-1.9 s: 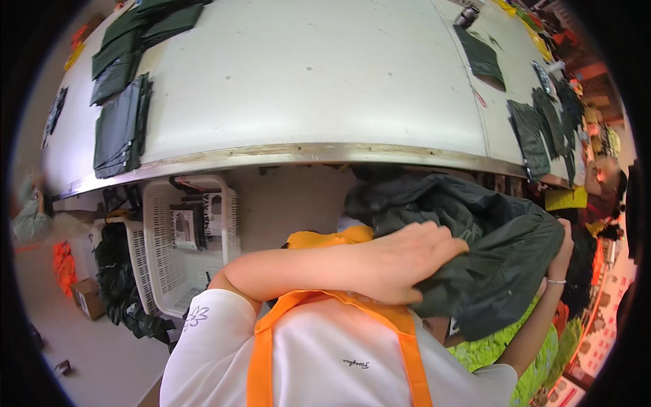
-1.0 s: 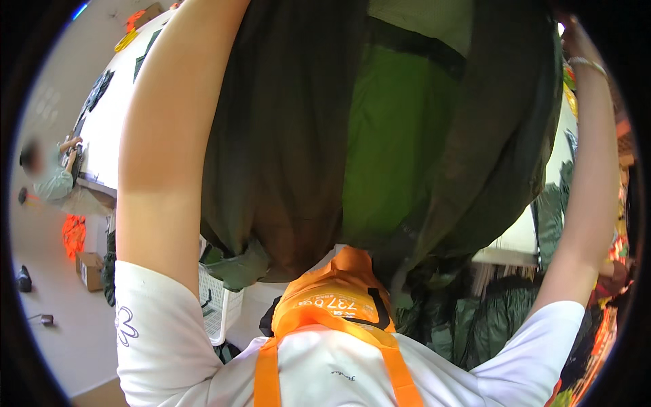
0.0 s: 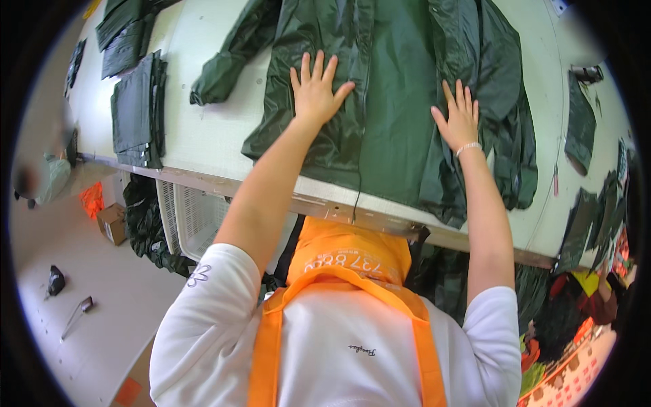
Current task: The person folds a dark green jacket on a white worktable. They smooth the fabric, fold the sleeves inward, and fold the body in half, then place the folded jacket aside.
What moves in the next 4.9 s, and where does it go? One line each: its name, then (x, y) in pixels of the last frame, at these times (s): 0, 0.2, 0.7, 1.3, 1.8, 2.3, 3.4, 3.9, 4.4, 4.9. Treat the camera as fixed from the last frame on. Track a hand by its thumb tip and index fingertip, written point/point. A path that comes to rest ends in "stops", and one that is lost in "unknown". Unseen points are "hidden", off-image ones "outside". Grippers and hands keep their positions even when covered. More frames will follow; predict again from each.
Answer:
dark green jacket: (392, 92) (392, 103) (398, 107) (419, 110) (435, 118) (429, 113) (439, 123) (424, 107) (451, 114) (444, 110)
small pink thread snips: (555, 182) (555, 182) (555, 182) (557, 167) (519, 195) (528, 193) (517, 197) (528, 168) (544, 199) (537, 183)
left hand: (350, 87)/(334, 59) (336, 117)/(326, 88) (390, 202)/(392, 176) (453, 179)/(459, 174) (487, 178)/(480, 166) (491, 167)/(491, 160) (492, 186)/(489, 179) (489, 197)/(486, 183) (519, 171)/(514, 171) (520, 173)/(517, 168)
right hand: (435, 109)/(448, 84) (477, 141)/(491, 128) (528, 211)/(531, 207) (551, 167)/(555, 163) (502, 183)/(503, 175) (510, 185)/(505, 184) (505, 195)/(509, 192) (519, 167)/(522, 159) (530, 188)/(534, 180) (525, 173)/(527, 172)

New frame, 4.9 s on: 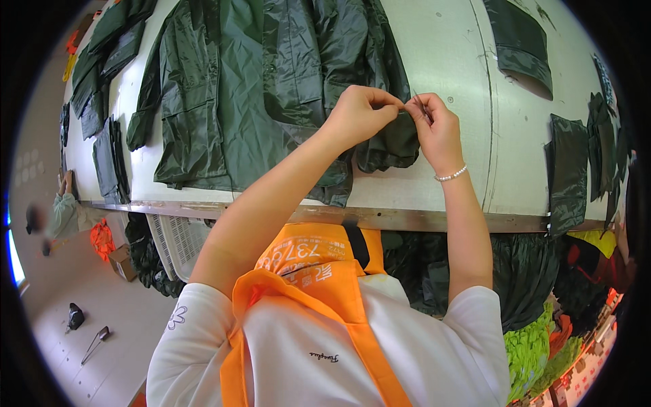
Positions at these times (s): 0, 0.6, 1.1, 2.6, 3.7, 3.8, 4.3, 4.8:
dark green jacket: (270, 86) (271, 87) (272, 87) (271, 86) (266, 79) (271, 73) (275, 60) (263, 78)
small pink thread snips: (422, 110) (433, 106) (424, 102) (415, 101) hidden hidden hidden (461, 148)
left hand: (397, 110)/(397, 106) (404, 88)/(402, 87) (404, 87)/(404, 90) (398, 81)/(395, 88) (379, 154)/(388, 95) (390, 155)/(403, 96) (343, 58)/(344, 62) (375, 99)/(361, 106)
right hand: (407, 108)/(412, 104) (426, 108)/(431, 105) (416, 105)/(424, 101) (407, 104)/(416, 101) (447, 115)/(446, 111) (460, 111)/(457, 108) (361, 130)/(377, 119) (430, 148)/(446, 146)

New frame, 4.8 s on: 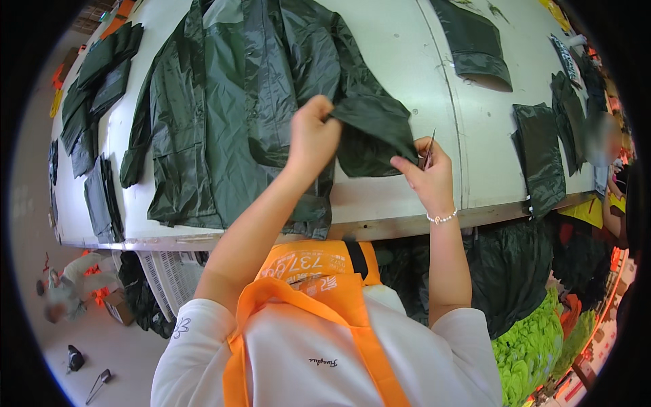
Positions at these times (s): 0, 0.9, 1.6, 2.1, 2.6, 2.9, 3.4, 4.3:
dark green jacket: (249, 112) (268, 132) (244, 141) (235, 140) (238, 143) (242, 143) (249, 141) (207, 154)
small pink thread snips: (428, 152) (429, 192) (401, 196) (386, 185) (392, 193) (395, 193) (406, 194) hidden
left hand: (347, 121)/(335, 128) (375, 188)/(377, 184) (364, 186)/(359, 185) (355, 185)/(344, 186) (356, 187)/(347, 192) (361, 189)/(351, 194) (365, 189)/(353, 192) (139, 201)/(130, 198)
right hand: (401, 157)/(415, 153) (424, 199)/(431, 190) (393, 199)/(405, 194) (377, 193)/(393, 190) (379, 196)/(395, 193) (382, 197)/(398, 194) (384, 201)/(401, 192) (266, 187)/(266, 183)

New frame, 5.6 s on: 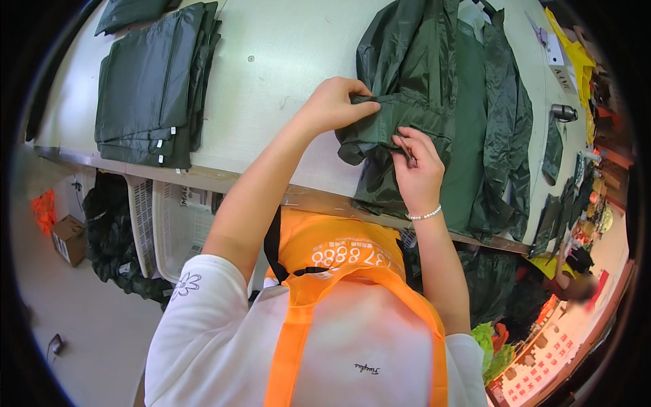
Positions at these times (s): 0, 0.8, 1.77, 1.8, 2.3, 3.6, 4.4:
small pink thread snips: (407, 152) (397, 111) (406, 105) (406, 105) (406, 106) (441, 101) (460, 111)
left hand: (371, 103)/(365, 95) (368, 91)/(372, 84) (376, 87)/(376, 86) (377, 88)/(376, 87) (378, 91)/(378, 93) (354, 129)/(357, 107) (355, 127)/(364, 117)
right hand: (394, 150)/(398, 139) (398, 106)/(396, 98) (399, 105)/(406, 104) (399, 105)/(406, 103) (398, 106)/(404, 105) (419, 99)/(425, 97) (442, 104)/(441, 105)

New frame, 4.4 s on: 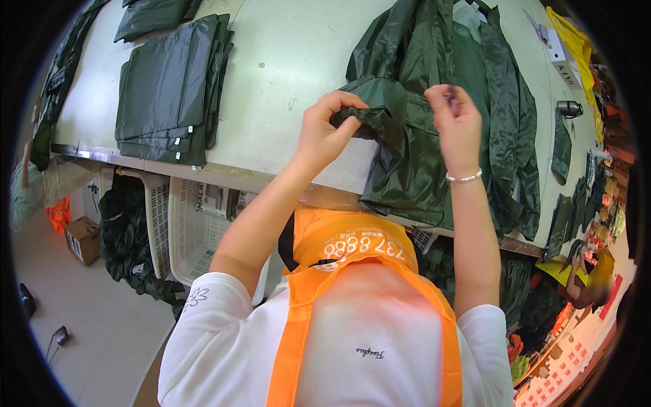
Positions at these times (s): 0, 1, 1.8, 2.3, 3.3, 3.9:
dark green jacket: (458, 117) (459, 118) (464, 118) (474, 129) stops
small pink thread snips: (451, 99) (406, 110) (407, 100) (447, 94) (467, 169) (435, 240)
left hand: (354, 121)/(361, 110) (369, 86)/(377, 95) (355, 71)/(377, 82) (365, 92)/(366, 84) (343, 112)/(338, 103) (351, 153)/(355, 146)
right hand: (432, 93)/(432, 95) (397, 110)/(408, 107) (400, 118)/(391, 91) (413, 95)/(419, 100) (455, 151)/(465, 167) (427, 243)/(442, 247)

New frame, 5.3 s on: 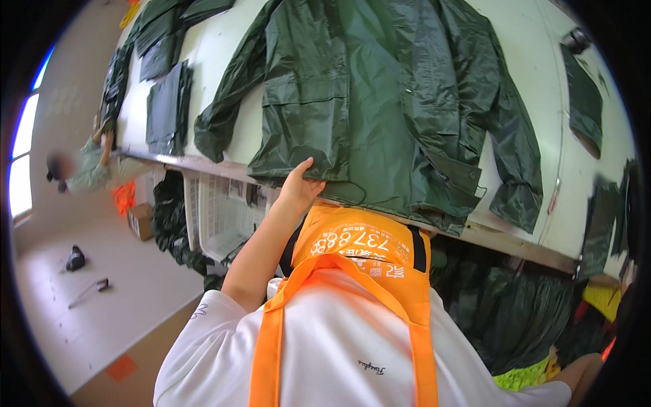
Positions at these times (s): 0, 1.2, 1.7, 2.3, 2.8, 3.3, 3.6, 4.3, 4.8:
dark green jacket: (376, 107) (386, 75) (375, 100) (383, 93) (375, 98) (364, 97) (370, 103) (363, 113) (363, 111)
left hand: (310, 159)/(318, 163) (325, 166)/(327, 164) (188, 113)/(192, 106) (356, 152)/(362, 156) (351, 146)/(370, 163) (358, 152)/(370, 164) (372, 158)/(372, 165) (356, 167)/(360, 172) (357, 176)/(351, 184)
right hand: (603, 219)/(613, 210) (435, 159)/(454, 143) (532, 113)/(527, 128) (375, 169)/(379, 180) (364, 165)/(365, 164) (370, 154)/(373, 159) (369, 173)/(368, 180) (371, 185)/(370, 186) (367, 180)/(365, 183)

